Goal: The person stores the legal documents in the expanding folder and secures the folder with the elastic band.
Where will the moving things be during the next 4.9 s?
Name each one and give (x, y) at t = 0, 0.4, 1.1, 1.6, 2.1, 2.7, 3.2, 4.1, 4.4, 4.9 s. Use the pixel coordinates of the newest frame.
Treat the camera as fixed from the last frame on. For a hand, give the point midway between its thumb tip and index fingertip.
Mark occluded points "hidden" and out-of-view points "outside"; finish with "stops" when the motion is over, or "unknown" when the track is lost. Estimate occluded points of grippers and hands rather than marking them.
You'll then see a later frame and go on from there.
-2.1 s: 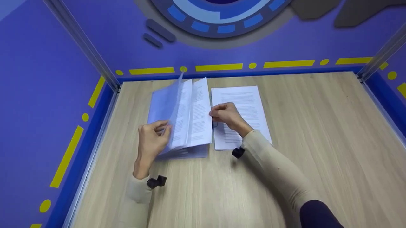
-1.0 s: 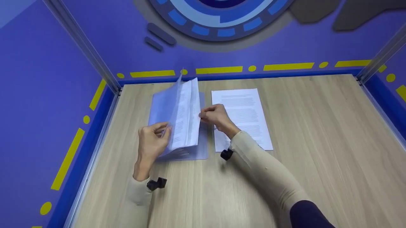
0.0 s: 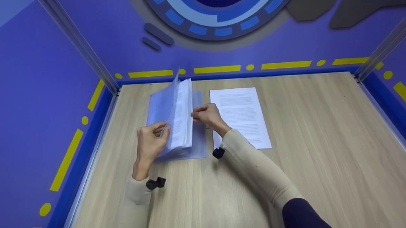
right hand: (194, 116) (196, 116) (210, 113) (226, 113) (246, 113) (260, 117) (259, 119) (261, 119) (264, 117) (265, 118)

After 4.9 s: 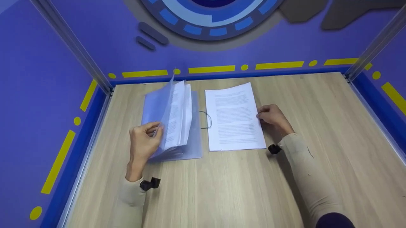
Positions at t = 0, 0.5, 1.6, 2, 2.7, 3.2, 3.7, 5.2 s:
white printed document: (234, 117) (235, 116) (242, 109) (236, 109) (223, 111) (223, 111) (216, 111) (203, 114)
right hand: (259, 118) (260, 118) (266, 115) (261, 114) (250, 114) (249, 114) (243, 114) (229, 116)

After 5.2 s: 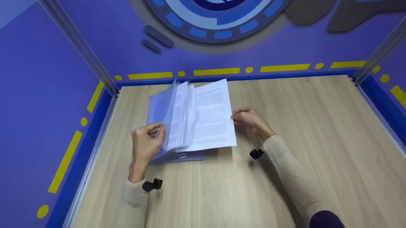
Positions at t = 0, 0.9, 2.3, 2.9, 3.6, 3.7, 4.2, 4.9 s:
white printed document: (207, 116) (201, 119) (195, 120) (193, 119) (194, 122) (194, 122) (194, 122) hidden
left hand: (167, 128) (168, 128) (169, 128) (168, 128) (175, 131) (177, 131) (188, 136) (196, 145)
right hand: (233, 119) (217, 120) (201, 122) (197, 121) (201, 125) (204, 125) (214, 123) (221, 121)

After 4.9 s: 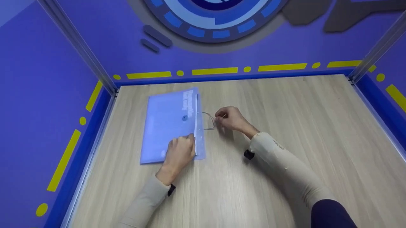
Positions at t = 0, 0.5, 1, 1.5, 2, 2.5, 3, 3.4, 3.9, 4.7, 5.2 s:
right hand: (219, 120) (218, 122) (220, 123) (218, 124) (214, 125) (207, 124) (201, 123) (195, 123) (194, 125) (189, 125) (189, 126)

